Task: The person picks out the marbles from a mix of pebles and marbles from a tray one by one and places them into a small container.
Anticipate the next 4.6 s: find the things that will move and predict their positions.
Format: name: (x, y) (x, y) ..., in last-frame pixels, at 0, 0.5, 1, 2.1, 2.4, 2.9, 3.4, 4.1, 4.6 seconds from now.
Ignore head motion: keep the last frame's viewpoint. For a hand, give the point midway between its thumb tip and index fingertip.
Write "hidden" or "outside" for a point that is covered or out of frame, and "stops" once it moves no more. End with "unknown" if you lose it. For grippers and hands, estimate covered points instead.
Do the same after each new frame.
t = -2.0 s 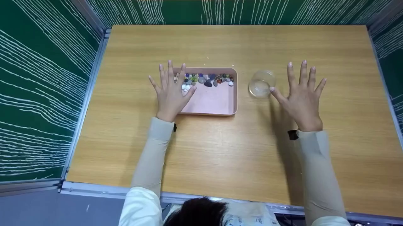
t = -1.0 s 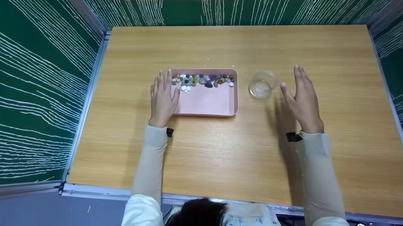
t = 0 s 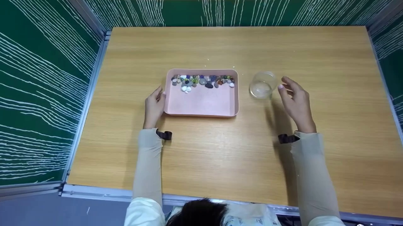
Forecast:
right hand: (289, 80) (277, 79) (262, 77) (240, 75) (238, 76) (237, 77) (239, 79) stops

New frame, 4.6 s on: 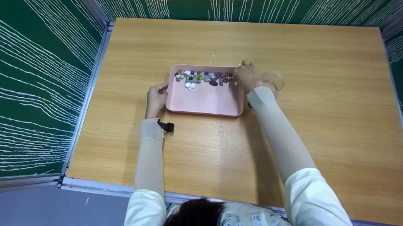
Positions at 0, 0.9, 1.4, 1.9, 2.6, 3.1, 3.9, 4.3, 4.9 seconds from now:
yellowish glass marble: hidden hidden hidden hidden (237, 77) (237, 77) (244, 76) (250, 78) (262, 76)
right hand: (245, 79) (244, 80) (245, 79) (244, 80) (245, 78) (247, 77) (252, 77) (259, 77) (271, 77)

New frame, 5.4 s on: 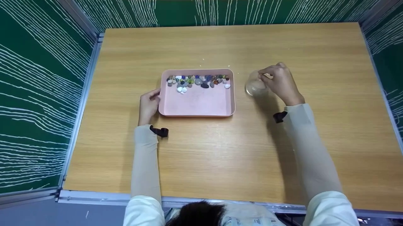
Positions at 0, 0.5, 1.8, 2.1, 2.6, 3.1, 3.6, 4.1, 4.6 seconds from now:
yellowish glass marble: (259, 73) (264, 76) (260, 78) (260, 78) (260, 79) (249, 93) (249, 93) hidden hidden
right hand: (267, 74) (272, 76) (268, 79) (269, 79) (269, 78) (268, 77) (268, 76) (262, 72) (249, 69)

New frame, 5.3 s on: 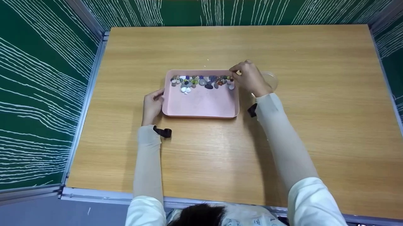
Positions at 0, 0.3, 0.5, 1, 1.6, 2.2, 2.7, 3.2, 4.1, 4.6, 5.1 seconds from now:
amber glass marble: (219, 80) (219, 80) (219, 80) hidden hidden hidden hidden hidden hidden (217, 76) (223, 71)
right hand: (239, 72) (233, 72) (231, 73) (228, 74) (228, 77) (229, 77) (230, 79) (228, 80) (226, 79) (226, 76) (231, 72)

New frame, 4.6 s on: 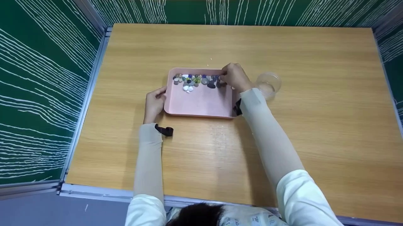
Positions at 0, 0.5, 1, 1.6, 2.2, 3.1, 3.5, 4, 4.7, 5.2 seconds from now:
amber glass marble: (220, 75) (226, 71) (238, 69) (253, 72) (263, 77) (262, 81) stops
right hand: (229, 76) (234, 72) (247, 70) (261, 72) (272, 77) unknown

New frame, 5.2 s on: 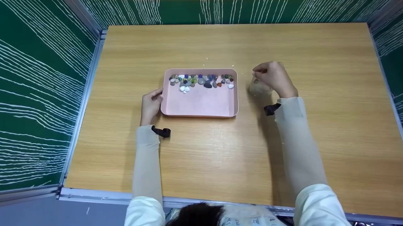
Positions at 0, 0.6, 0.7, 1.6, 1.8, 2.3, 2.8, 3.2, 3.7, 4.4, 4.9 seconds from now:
right hand: (261, 73) (252, 69) (251, 69) (240, 70) (236, 71) (228, 71) (224, 74) (224, 77) (224, 78) (225, 80) (226, 81)

